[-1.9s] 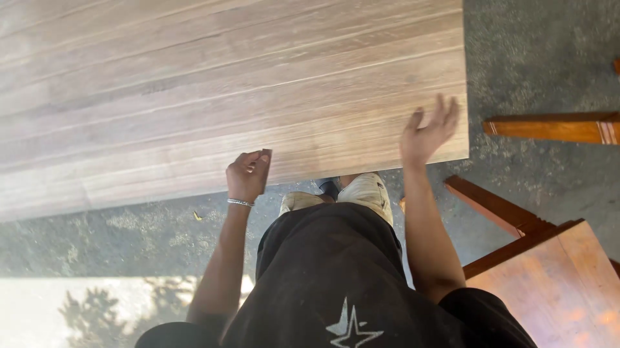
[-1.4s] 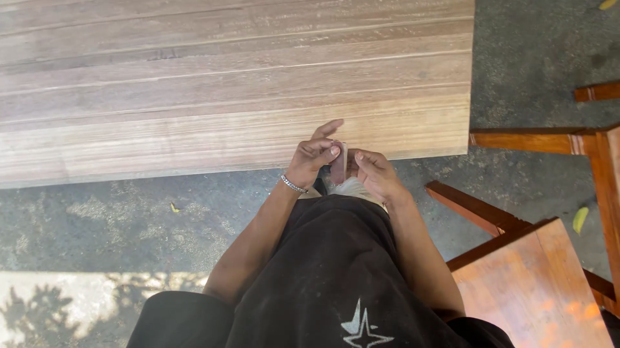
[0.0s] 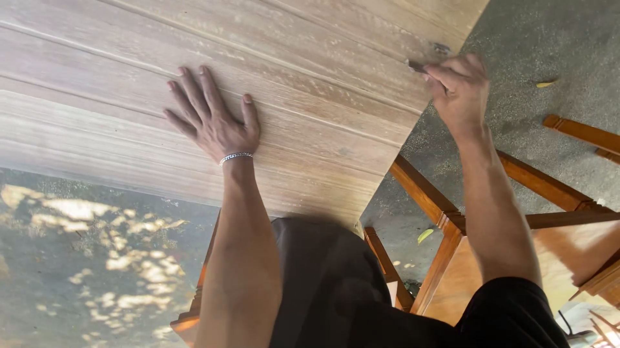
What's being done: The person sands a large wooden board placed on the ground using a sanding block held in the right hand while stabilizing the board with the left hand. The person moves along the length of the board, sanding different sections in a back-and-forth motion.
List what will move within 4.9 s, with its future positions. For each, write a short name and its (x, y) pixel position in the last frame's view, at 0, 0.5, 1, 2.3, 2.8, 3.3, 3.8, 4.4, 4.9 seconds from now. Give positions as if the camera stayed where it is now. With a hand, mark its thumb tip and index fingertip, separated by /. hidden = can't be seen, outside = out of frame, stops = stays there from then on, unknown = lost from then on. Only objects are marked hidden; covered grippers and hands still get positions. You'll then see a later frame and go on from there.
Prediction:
small folded brown sandpaper: (418, 67) (419, 64) (406, 59) (316, 16) (402, 58) (395, 56) (416, 64) (419, 69) (429, 73)
right hand: (427, 69)/(429, 64) (424, 66)/(423, 61) (412, 58)/(408, 56) (320, 23)/(325, 9) (401, 59)/(399, 50) (398, 56)/(396, 48) (420, 62)/(416, 60) (430, 67)/(425, 64) (435, 72)/(432, 64)

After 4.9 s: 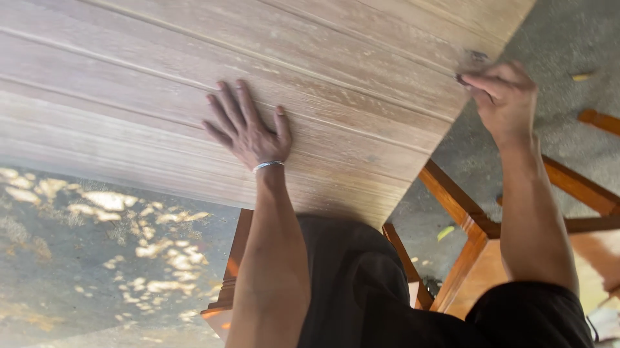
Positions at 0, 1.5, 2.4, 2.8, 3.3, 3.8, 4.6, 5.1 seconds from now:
small folded brown sandpaper: (462, 79) (444, 69) (455, 77) (412, 63) (367, 35) (333, 20) (270, 1) outside
left hand: (279, 103)/(237, 81) (279, 103)/(237, 79) (280, 103)/(238, 78) (280, 104)/(240, 78) (276, 103)/(236, 77) (275, 102)/(236, 75) (143, 93)/(82, 92) (117, 86)/(63, 82)
right hand: (468, 78)/(466, 71) (440, 67)/(439, 62) (464, 74)/(464, 71) (424, 61)/(422, 58) (371, 39)/(371, 33) (343, 22)/(340, 17) (273, 2)/(268, 1) outside

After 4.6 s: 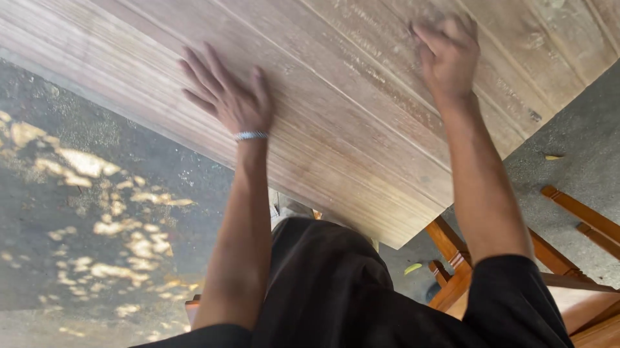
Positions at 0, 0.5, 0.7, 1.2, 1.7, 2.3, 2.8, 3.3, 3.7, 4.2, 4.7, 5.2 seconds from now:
small folded brown sandpaper: (413, 29) (413, 27) outside outside outside outside outside outside outside outside outside (440, 65)
left hand: (266, 71)/(212, 52) (244, 56)/(194, 37) (242, 56)/(193, 37) (243, 57)/(193, 38) (241, 58)/(192, 39) (243, 58)/(197, 40) stops
right hand: (415, 31)/(412, 29) (409, 27)/(413, 20) outside outside outside outside outside outside outside outside outside (441, 67)/(443, 68)

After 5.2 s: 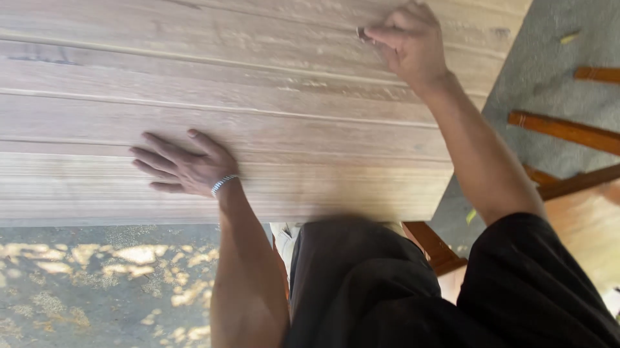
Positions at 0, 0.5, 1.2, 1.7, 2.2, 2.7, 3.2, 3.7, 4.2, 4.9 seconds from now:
small folded brown sandpaper: (363, 34) (452, 49) (397, 34) (287, 21) (173, 2) outside outside outside outside outside
left hand: (183, 130)/(138, 138) (181, 130)/(137, 138) (178, 134)/(129, 141) (176, 133)/(129, 138) (148, 138)/(107, 124) outside outside outside outside outside
right hand: (366, 35)/(368, 36) (456, 46)/(457, 43) (397, 32)/(394, 26) (283, 12)/(277, 11) outside outside outside outside outside outside

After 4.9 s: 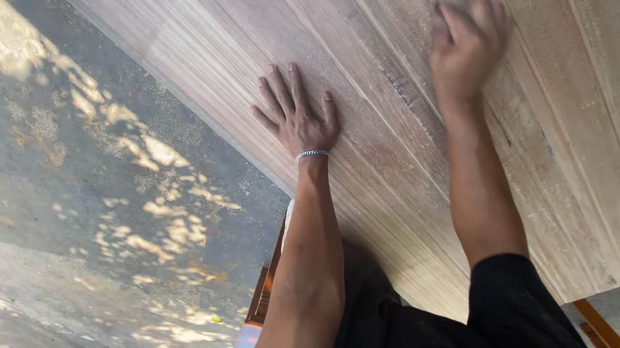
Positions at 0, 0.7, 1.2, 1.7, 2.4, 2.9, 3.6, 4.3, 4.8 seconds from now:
small folded brown sandpaper: (438, 9) hidden hidden hidden outside outside outside hidden hidden
left hand: (328, 95)/(290, 66) (327, 96)/(293, 64) (326, 94)/(292, 68) (315, 92)/(287, 66) outside outside outside outside outside

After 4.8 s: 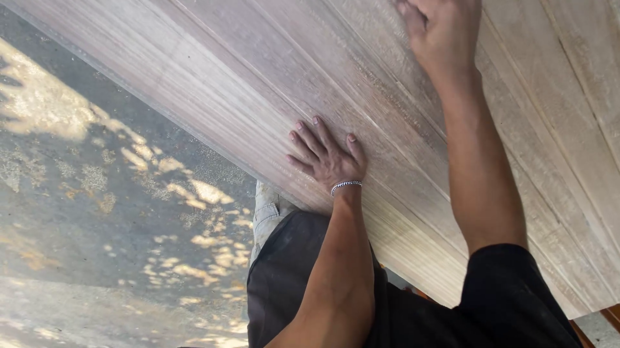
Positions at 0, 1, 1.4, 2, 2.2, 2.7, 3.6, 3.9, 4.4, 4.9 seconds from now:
small folded brown sandpaper: hidden (436, 52) (419, 30) (408, 15) (427, 32) (435, 44) outside outside outside outside
left hand: (350, 136)/(314, 121) (351, 137)/(314, 122) (351, 138)/(314, 122) (350, 138)/(315, 122) (350, 137)/(315, 121) (350, 138)/(316, 121) (348, 139)/(315, 121) (347, 150)/(316, 122) outside outside

